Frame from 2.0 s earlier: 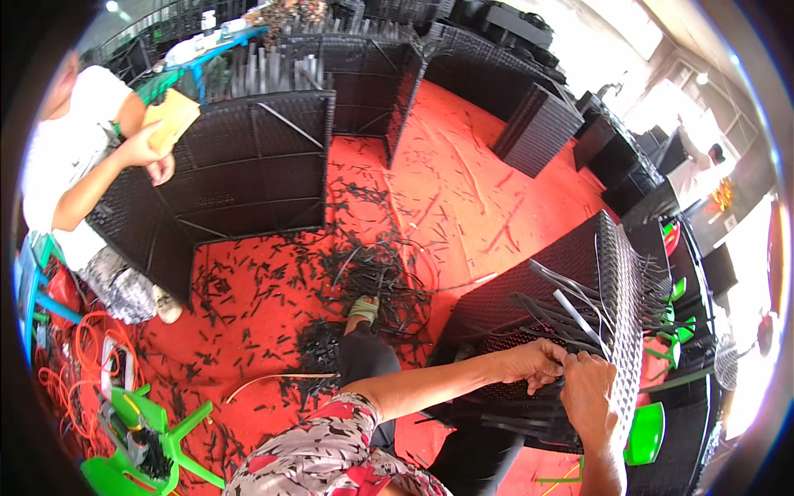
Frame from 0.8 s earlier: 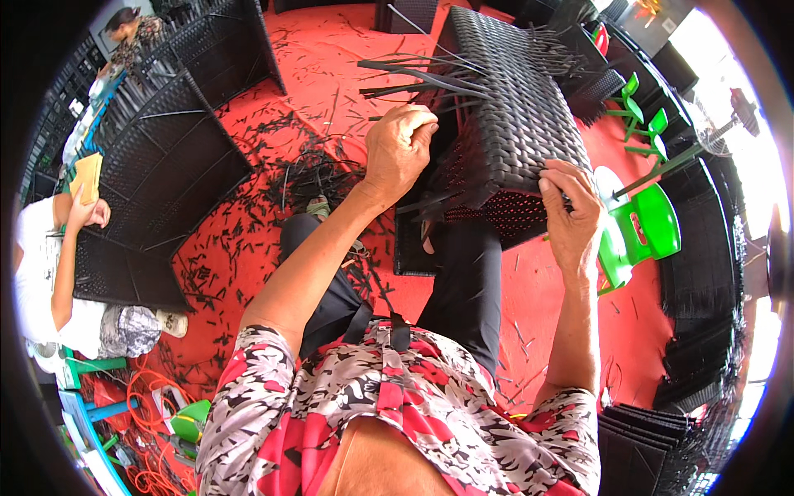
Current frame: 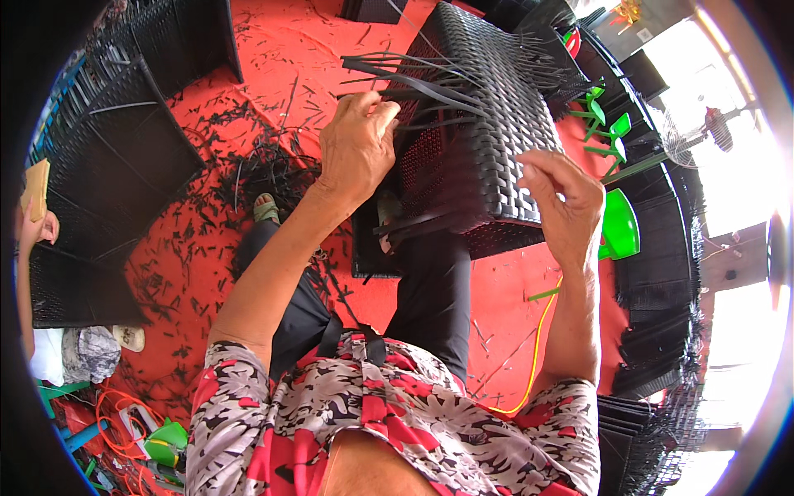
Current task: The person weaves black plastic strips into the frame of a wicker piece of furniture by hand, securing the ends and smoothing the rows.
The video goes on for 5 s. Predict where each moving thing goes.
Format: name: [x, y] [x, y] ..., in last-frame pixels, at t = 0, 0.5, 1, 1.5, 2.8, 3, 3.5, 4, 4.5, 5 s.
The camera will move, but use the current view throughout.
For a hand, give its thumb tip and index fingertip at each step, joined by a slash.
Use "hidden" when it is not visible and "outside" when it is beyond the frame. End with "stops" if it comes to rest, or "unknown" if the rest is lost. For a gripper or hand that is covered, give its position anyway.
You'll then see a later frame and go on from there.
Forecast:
black wicker furniture piece: [469, 136] [435, 141] [412, 130] [421, 131] [421, 140] [422, 143] [397, 141] [425, 156] [416, 135] [413, 140]
left hand: [394, 122]/[392, 109] [418, 135]/[421, 125] [412, 166]/[420, 149] [456, 128]/[471, 130] [458, 131]/[467, 121] [463, 132]/[467, 120] [370, 139]/[382, 111] [440, 151]/[446, 160] [457, 148]/[452, 159] [449, 138]/[450, 140]
right hand: [524, 168]/[524, 159] [469, 123]/[460, 117] [494, 92]/[491, 91] [492, 113]/[491, 104] [484, 127]/[498, 135] [490, 128]/[501, 130] [463, 138]/[458, 123] [468, 128]/[467, 129] [449, 123]/[451, 134] [463, 102]/[457, 119]

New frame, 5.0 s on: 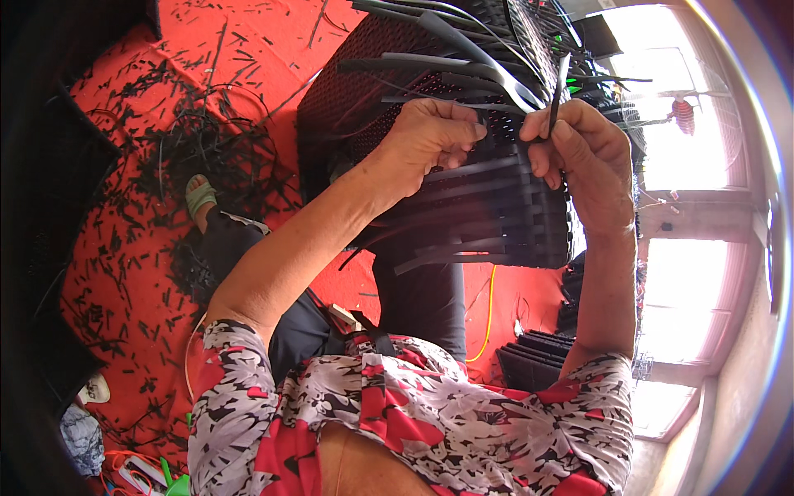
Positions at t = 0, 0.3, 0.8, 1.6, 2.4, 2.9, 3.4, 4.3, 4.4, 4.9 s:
black wicker furniture piece: [447, 130] [444, 136] [449, 126] [476, 117] [472, 118] [436, 95] [437, 92] [446, 106] [456, 108] [448, 109]
left hand: [482, 127]/[480, 127] [478, 125]/[481, 130] [457, 144]/[460, 164] [444, 154]/[433, 177] [423, 93]/[416, 111] [399, 81]/[398, 77] [391, 61]/[399, 55] [393, 65]/[417, 65] [412, 74]/[422, 61] [333, 102]/[341, 92]
right hand: [555, 116]/[536, 131] [533, 132]/[521, 125] [497, 137]/[488, 137] [546, 186]/[551, 135] [486, 94]/[491, 76] [563, 155]/[544, 143] [547, 137]/[525, 130] [549, 144]/[523, 128] [549, 153]/[523, 133] [517, 222]/[504, 164]

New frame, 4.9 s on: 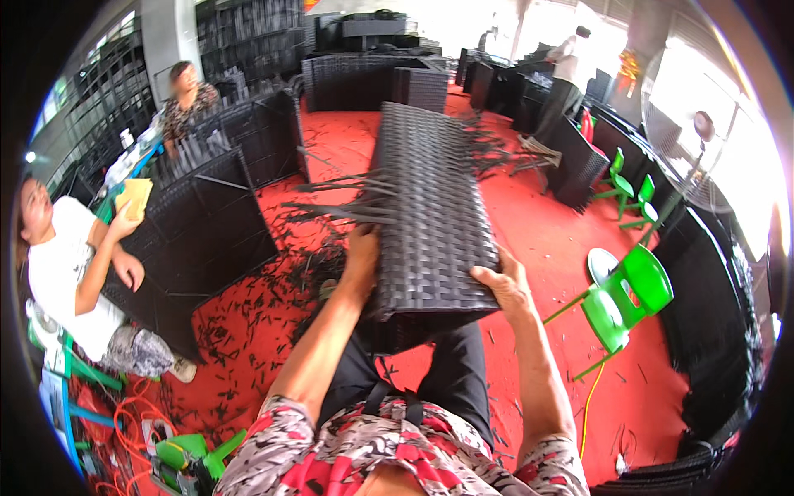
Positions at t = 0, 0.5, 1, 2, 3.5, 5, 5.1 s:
black wicker furniture piece: [428, 217] [397, 230] [400, 244] [400, 274] [409, 267] [409, 238] [411, 240]
left hand: [379, 222]/[388, 221] [355, 235]/[361, 225] [349, 233]/[373, 232] [391, 284]/[398, 274] [416, 259]/[410, 259] [414, 274]/[413, 276] [415, 277]/[414, 279]
right hand: [472, 268]/[477, 244] [456, 262]/[458, 234] [462, 256]/[460, 240] [409, 253]/[413, 247] [464, 251]/[453, 245] [431, 268]/[424, 264] [430, 270]/[424, 266]

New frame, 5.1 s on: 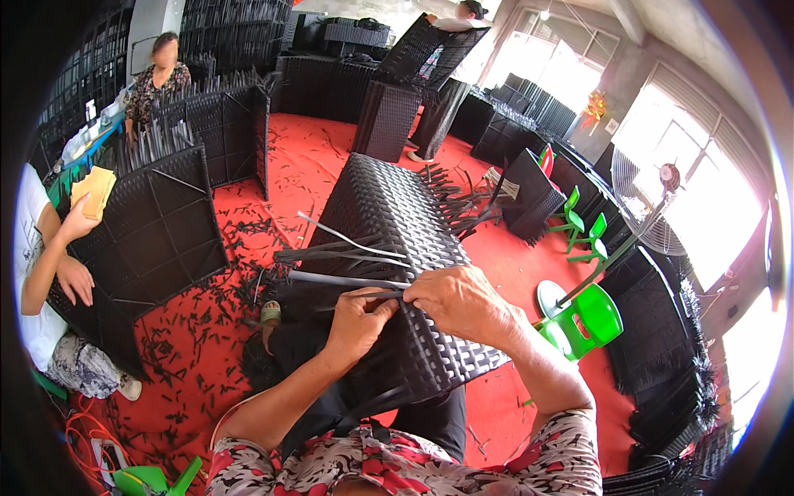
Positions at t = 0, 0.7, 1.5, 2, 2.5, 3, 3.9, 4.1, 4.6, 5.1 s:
black wicker furniture piece: [397, 267] [374, 306] [348, 304] [350, 284] [369, 263] [374, 262] [397, 283] [391, 285] [380, 288] [359, 300]
left hand: [397, 303]/[394, 304] [352, 291]/[352, 292] [392, 306]/[386, 307] [387, 309]/[378, 298] [373, 312]/[376, 300] [377, 317]/[382, 311] [337, 327]/[331, 334] [333, 321]/[332, 319] [342, 280]/[346, 283] [351, 309]/[345, 299]
right hand: [420, 297]/[412, 293] [405, 292]/[401, 283] [402, 303]/[389, 292] [396, 310]/[393, 306] [376, 323]/[377, 314] [384, 319]/[381, 303] [433, 269]/[436, 266] [432, 283]/[433, 279] [400, 283]/[390, 279] [374, 282]/[372, 276]

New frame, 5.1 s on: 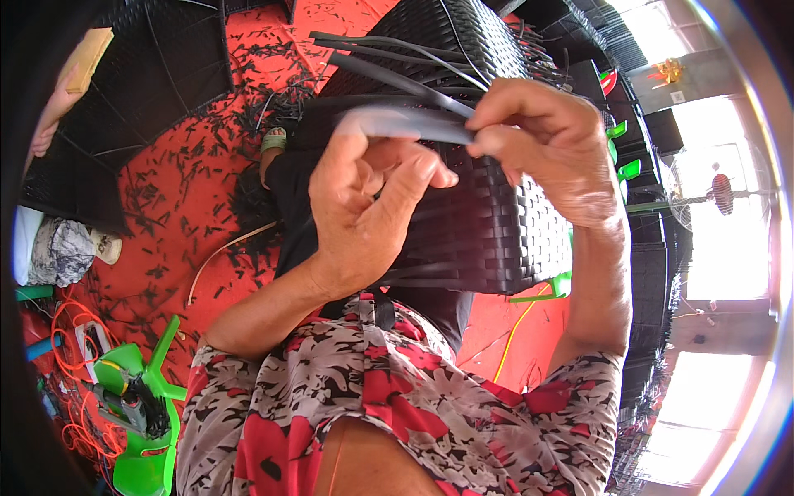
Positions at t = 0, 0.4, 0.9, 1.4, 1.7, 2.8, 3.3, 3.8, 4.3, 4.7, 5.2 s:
black wicker furniture piece: [447, 146] [444, 146] [438, 147] [431, 154] [450, 121] [410, 158] [416, 163] [419, 160] [442, 153] [458, 130] [463, 123]
left hand: [428, 157]/[421, 139] [443, 154]/[455, 142] [464, 153]/[474, 146] [467, 155]/[474, 158] [466, 159]/[468, 167] [443, 147]/[452, 151] [459, 158]/[472, 154] [446, 161]/[452, 153] [415, 169]/[432, 170] [404, 173]/[415, 170] [431, 142]/[444, 132]
right hand: [483, 128]/[479, 118] [552, 136]/[547, 111] [541, 154]/[528, 137] [513, 161]/[514, 156] [500, 181]/[495, 163] [503, 140]/[482, 124] [519, 145]/[508, 138] [502, 136]/[489, 118] [566, 133]/[566, 113] [492, 135]/[493, 121] [525, 55]/[513, 34]

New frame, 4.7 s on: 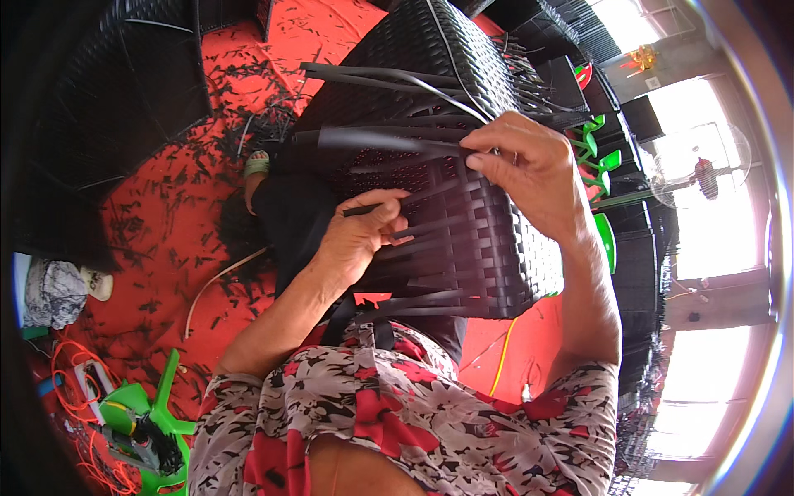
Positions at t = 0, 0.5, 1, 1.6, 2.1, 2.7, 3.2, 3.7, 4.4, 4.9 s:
black wicker furniture piece: [440, 155] [446, 155] [442, 156] [446, 162] [437, 156] [415, 173] [407, 180] [404, 164] [428, 135] [436, 138]
left hand: [390, 200]/[400, 195] [415, 172]/[428, 161] [440, 175]/[435, 149] [434, 167]/[444, 151] [428, 159]/[429, 165] [383, 169]/[389, 165] [425, 172]/[428, 168] [448, 171]/[419, 161] [410, 181]/[422, 173] [415, 186]/[414, 176]
right hand: [475, 162]/[476, 147] [508, 85]/[495, 62] [509, 166]/[510, 159] [502, 159]/[510, 162] [490, 148]/[492, 139] [489, 134]/[481, 111] [487, 160]/[478, 151] [478, 187]/[478, 177] [453, 178]/[448, 172] [456, 185]/[450, 175]

